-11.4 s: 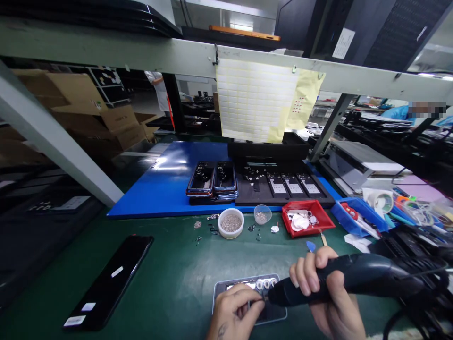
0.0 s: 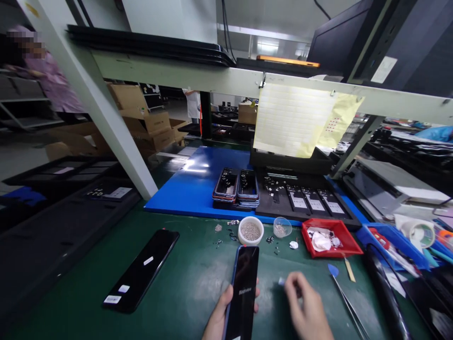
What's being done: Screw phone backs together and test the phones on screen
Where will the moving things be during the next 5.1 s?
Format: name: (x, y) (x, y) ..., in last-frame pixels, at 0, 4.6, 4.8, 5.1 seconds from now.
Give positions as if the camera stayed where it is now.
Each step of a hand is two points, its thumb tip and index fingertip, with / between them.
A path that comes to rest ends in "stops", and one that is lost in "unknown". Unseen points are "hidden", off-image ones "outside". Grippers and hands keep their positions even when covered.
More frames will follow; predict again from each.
black phone with white stickers: (144, 267) (159, 256) (228, 257) (268, 253)
left hand: (233, 283)/(254, 281) (164, 271)/(160, 245) (226, 277)/(219, 241) (269, 268)/(257, 233)

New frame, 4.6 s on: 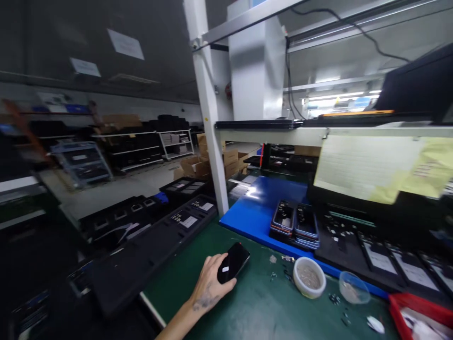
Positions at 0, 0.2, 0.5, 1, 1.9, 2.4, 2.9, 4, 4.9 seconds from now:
black phone with white stickers: (232, 263) (287, 288) (332, 305) (328, 323) (323, 323) (319, 320) (322, 323) stops
left hand: (233, 277)/(231, 254) (286, 310)/(278, 269) (337, 327)/(319, 277) (306, 281)/(322, 287) (307, 286)/(315, 284) (303, 284)/(306, 274) (305, 285)/(311, 276) (318, 316)/(313, 283) (314, 315)/(315, 286)

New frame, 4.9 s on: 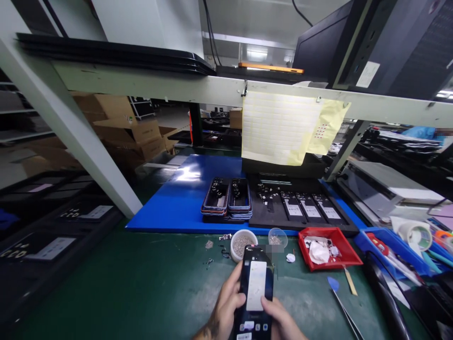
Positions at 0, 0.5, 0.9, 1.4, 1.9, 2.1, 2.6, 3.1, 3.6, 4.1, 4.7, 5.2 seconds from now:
left hand: (244, 294)/(246, 261) (243, 296)/(247, 261) (245, 296)/(247, 262) (244, 291)/(246, 261) (243, 287)/(244, 260) (242, 288)/(244, 261) (241, 287)/(244, 261) (240, 277)/(244, 269) (238, 275)/(247, 262) (236, 279)/(244, 257) (237, 280)/(245, 257) (239, 284)/(244, 258)
right hand: (262, 297)/(248, 295) (260, 305)/(246, 296) (260, 299)/(244, 292) (258, 308)/(245, 296) (259, 324)/(249, 303) (262, 331)/(250, 304) (259, 310)/(248, 296) (259, 320)/(249, 305) (262, 331)/(248, 306) outside/(249, 310) (267, 287)/(242, 290) (261, 299)/(249, 297)

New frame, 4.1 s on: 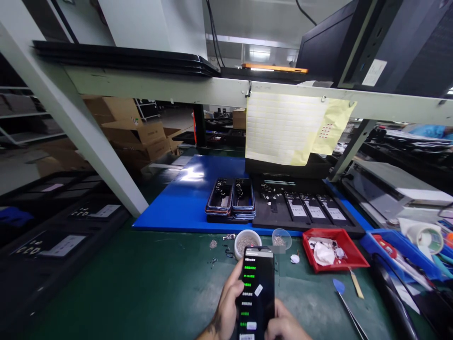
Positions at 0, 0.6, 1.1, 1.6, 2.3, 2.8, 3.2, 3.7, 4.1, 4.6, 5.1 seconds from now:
black phone with white stickers: (257, 294) (257, 294) (257, 294) (257, 293) (257, 294) (257, 295) (255, 298) (255, 298) (260, 290) (267, 285) (261, 286)
left hand: (241, 277)/(249, 255) (242, 278)/(249, 256) (244, 282)/(249, 257) (244, 282)/(249, 257) (245, 281)/(249, 256) (238, 266)/(250, 258) (240, 263)/(258, 265) (240, 264)/(254, 263) (248, 275)/(260, 265) (255, 328)/(266, 264) (248, 299)/(259, 261)
right hand: (269, 339)/(254, 308) (272, 286)/(247, 288) (265, 298)/(253, 295) (269, 299)/(250, 294) (266, 333)/(254, 306) (276, 282)/(246, 300) (272, 287)/(244, 302) (270, 286)/(242, 301) (275, 279)/(252, 289) (277, 272)/(258, 278) (271, 290)/(254, 290)

